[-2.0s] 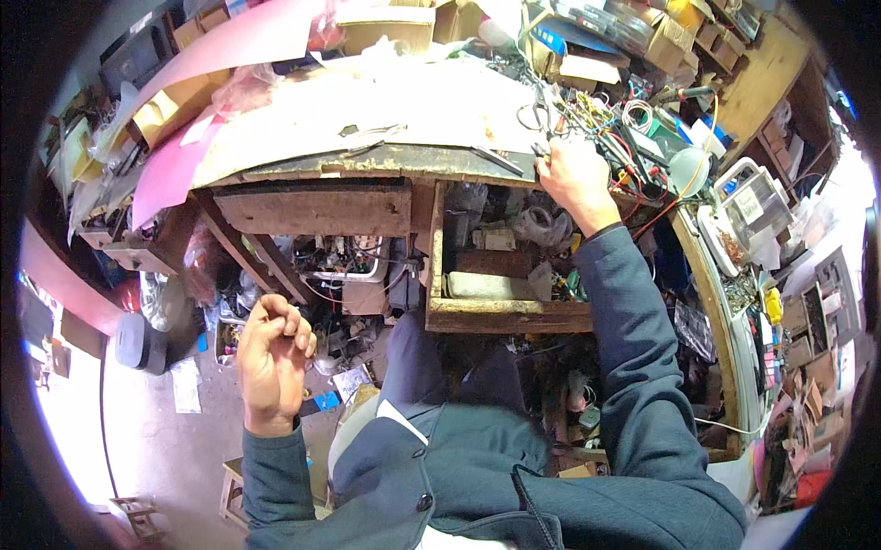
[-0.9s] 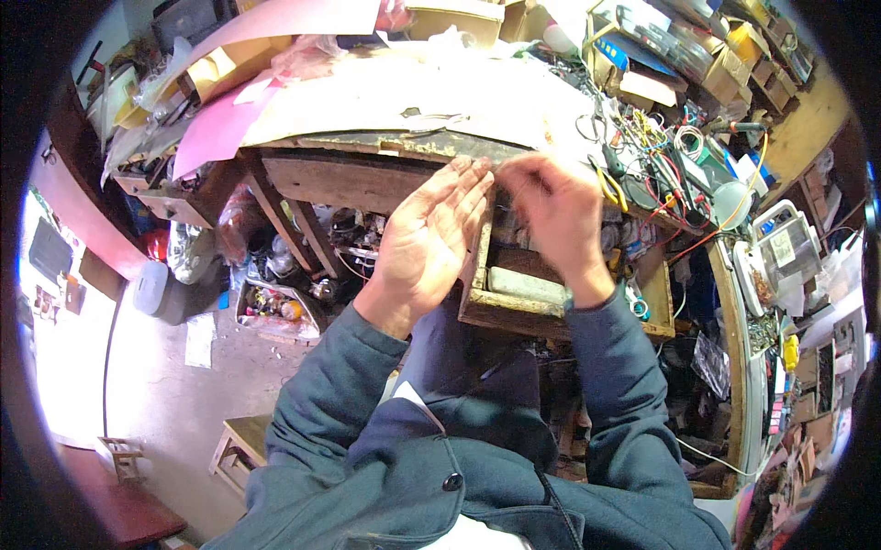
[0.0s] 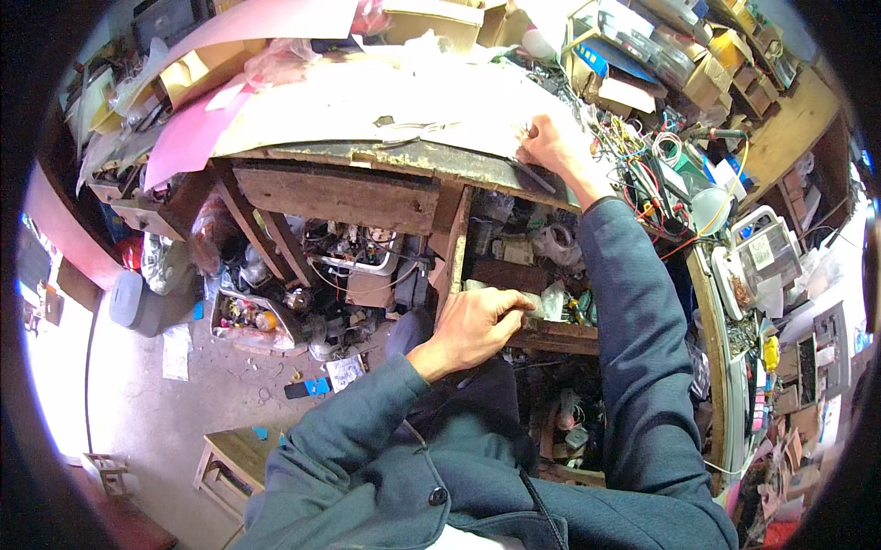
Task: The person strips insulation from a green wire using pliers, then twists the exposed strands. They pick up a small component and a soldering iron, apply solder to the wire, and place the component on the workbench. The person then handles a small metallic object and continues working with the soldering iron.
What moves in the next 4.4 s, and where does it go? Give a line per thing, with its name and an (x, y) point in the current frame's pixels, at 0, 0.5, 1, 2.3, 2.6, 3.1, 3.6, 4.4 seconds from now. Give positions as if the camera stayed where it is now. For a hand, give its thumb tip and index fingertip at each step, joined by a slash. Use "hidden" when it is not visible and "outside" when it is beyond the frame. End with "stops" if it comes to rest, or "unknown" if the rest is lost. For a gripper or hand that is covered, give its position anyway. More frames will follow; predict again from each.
large tangle of copper wire: hidden hidden hidden (498, 228) (507, 238) (524, 267) (527, 270) (532, 259)
small clump of copper wire: (738, 293) (738, 293) (738, 293) (738, 293) (738, 293) (737, 286) (754, 282) (574, 242)
left hand: (520, 314)/(525, 308) (519, 316)/(528, 310) (518, 318)/(526, 310) (492, 208)/(515, 210) (509, 214)/(519, 223) (533, 246)/(540, 255) (537, 250)/(544, 260) (532, 241)/(545, 241)
right hand: (521, 147)/(534, 137) (526, 142)/(546, 104) (550, 121)/(549, 113) (501, 262)/(517, 203) (614, 257)/(619, 226) (731, 295)/(738, 285) (751, 287)/(757, 280) (581, 262)/(590, 239)

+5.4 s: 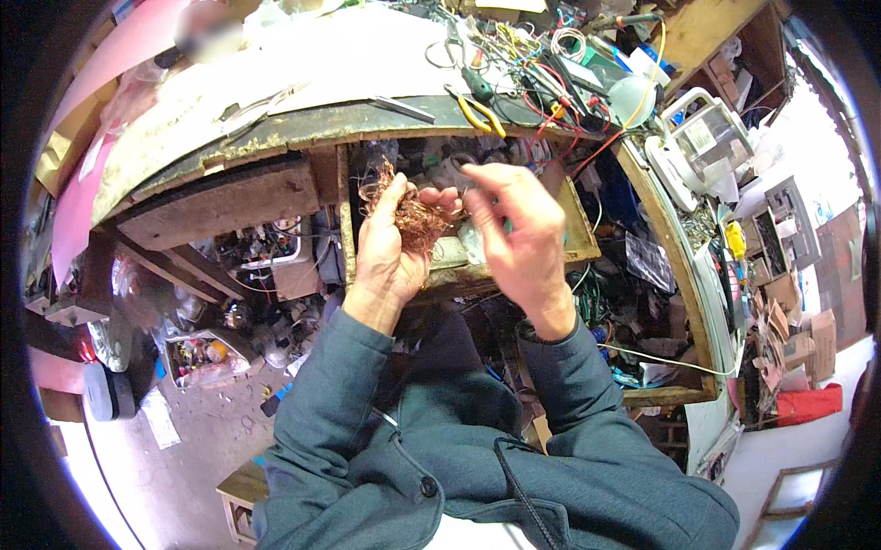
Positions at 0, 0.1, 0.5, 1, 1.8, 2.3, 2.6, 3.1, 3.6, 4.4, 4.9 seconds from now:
large tangle of copper wire: (410, 214) (413, 215) (405, 215) (396, 189) (415, 216) (403, 211) (404, 205) (408, 180) (392, 172) (409, 211) (399, 224)
left hand: (399, 178)/(413, 186) (399, 176)/(415, 188) (376, 175)/(403, 192) (409, 179)/(436, 191) (385, 183)/(413, 186) (359, 170)/(385, 184) (355, 168)/(387, 177) (392, 171)/(405, 153) (396, 162)/(394, 143) (433, 234)/(434, 222) (424, 235)/(422, 205)
right hand: (471, 199)/(472, 168) (483, 193)/(486, 164) (440, 259)/(437, 207) (418, 264)/(418, 256) (431, 198)/(430, 203) (430, 205)/(428, 206) (439, 212)/(431, 173) (452, 217)/(431, 198) (430, 225)/(422, 209) (448, 179)/(432, 159) (444, 214)/(448, 207)

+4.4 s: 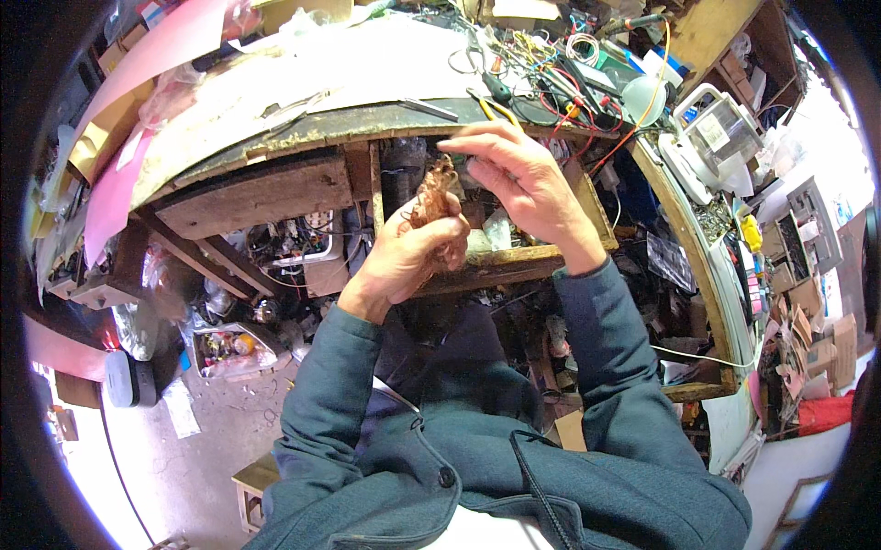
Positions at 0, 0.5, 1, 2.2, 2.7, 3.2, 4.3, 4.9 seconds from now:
large tangle of copper wire: (435, 197) (427, 210) (435, 222) (440, 246) (426, 251) (430, 192) (406, 182) (408, 203)
left hand: (457, 217)/(458, 207) (449, 218)/(447, 192) (453, 249)/(446, 226) (451, 266)/(434, 194) (456, 268)/(463, 202) (436, 200)/(430, 183) (371, 173)/(400, 166) (412, 195)/(411, 186)
right hand: (469, 166)/(455, 148) (467, 202)/(471, 195) (447, 246)/(459, 236) (448, 243)/(441, 235) (455, 256)/(452, 234) (435, 204)/(424, 179) (441, 202)/(445, 182) (441, 211)/(450, 199)

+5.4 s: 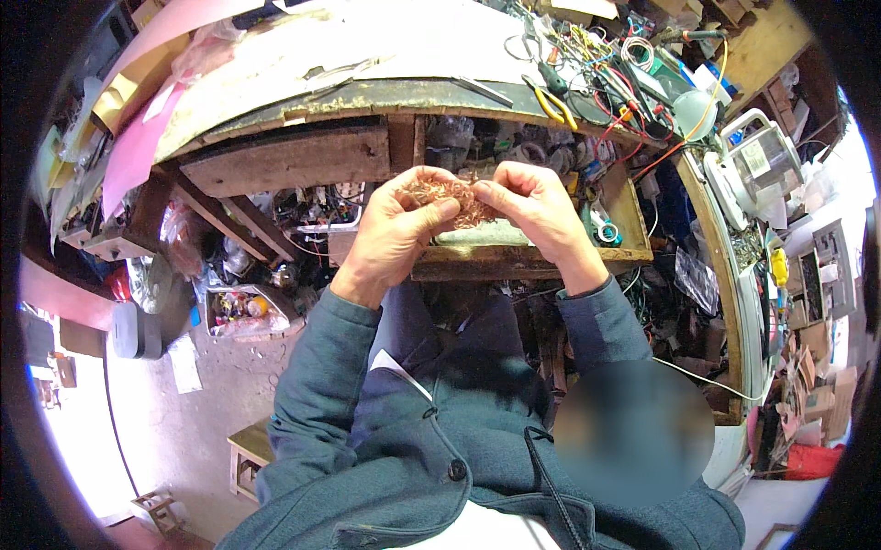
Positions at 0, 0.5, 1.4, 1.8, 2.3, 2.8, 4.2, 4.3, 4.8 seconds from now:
large tangle of copper wire: (452, 201) (438, 183) (454, 195) (477, 202) (463, 190) (679, 171) (740, 198) stops
left hand: (452, 201)/(455, 182) (442, 186)/(445, 171) (460, 198)/(460, 177) (473, 193)/(466, 176) (469, 190)/(466, 170) (490, 212)/(497, 202) (460, 198)/(464, 203) (464, 201)/(467, 206) (487, 227)/(475, 232)
right hand: (480, 186)/(491, 199) (463, 203)/(474, 168) (477, 217)/(472, 179) (486, 217)/(486, 190) (492, 210)/(494, 188) (688, 188)/(693, 178) (580, 218)/(589, 226) (582, 218)/(591, 224) (572, 219)/(579, 219)

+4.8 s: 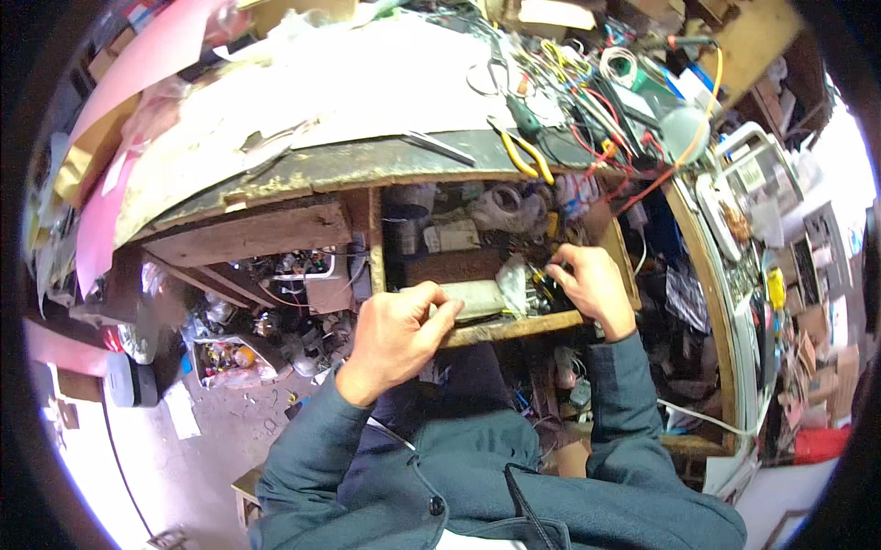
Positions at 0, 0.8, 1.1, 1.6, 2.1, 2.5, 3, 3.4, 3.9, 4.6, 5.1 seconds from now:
left hand: (453, 304)/(441, 308) (459, 306)/(445, 313) (454, 316)/(436, 309) (444, 311)/(423, 309) (447, 313)/(419, 309) (473, 347)/(462, 323) (480, 349)/(464, 330) (471, 350)/(460, 331) (471, 349)/(463, 328) (495, 337)/(486, 323) (493, 346)/(489, 324)
right hand: (550, 267)/(559, 265) (539, 268)/(546, 259) (387, 244)/(395, 207) (388, 220)/(393, 207) (402, 231)/(399, 214) (632, 269)/(621, 251) (577, 236)/(583, 226) (594, 231)/(583, 228) (553, 289)/(552, 285) (568, 389)/(571, 384) (405, 225)/(414, 200)

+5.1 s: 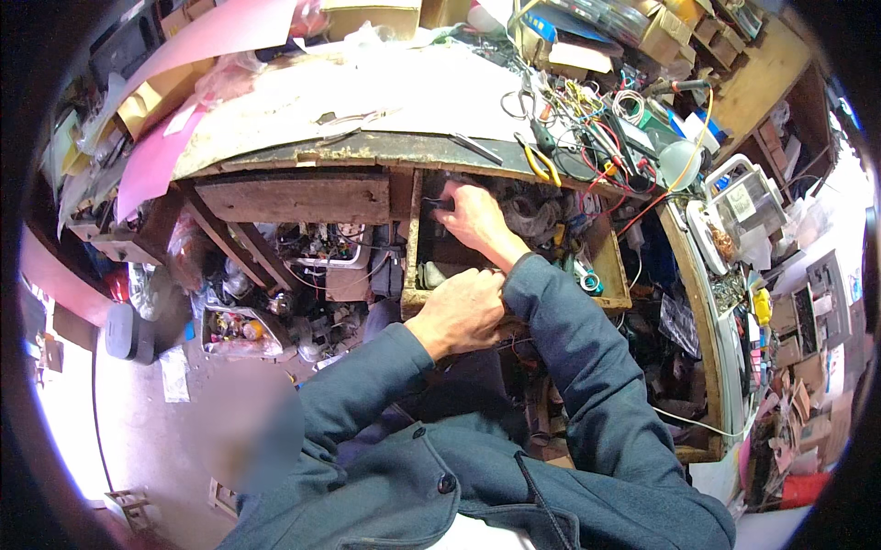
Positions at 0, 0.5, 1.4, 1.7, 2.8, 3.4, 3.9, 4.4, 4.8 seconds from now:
blue spool: (438, 203) (485, 209) (619, 250) (642, 289) hidden hidden hidden hidden hidden
left hand: (500, 322)/(499, 303) (467, 227)/(464, 221) (545, 313)/(561, 285) (538, 320)/(554, 295) (533, 329)/(555, 303) (546, 325)/(558, 302) (546, 323)/(559, 302) (557, 314)/(559, 305) (552, 318)/(569, 288)
right hand: (436, 216)/(446, 197) (491, 231)/(497, 211) (625, 255)/(633, 252) (648, 286)/(647, 287) (599, 258)/(606, 250) (588, 265)/(592, 258) (595, 270)/(597, 265) (628, 281)/(625, 283) (636, 268)/(640, 262)

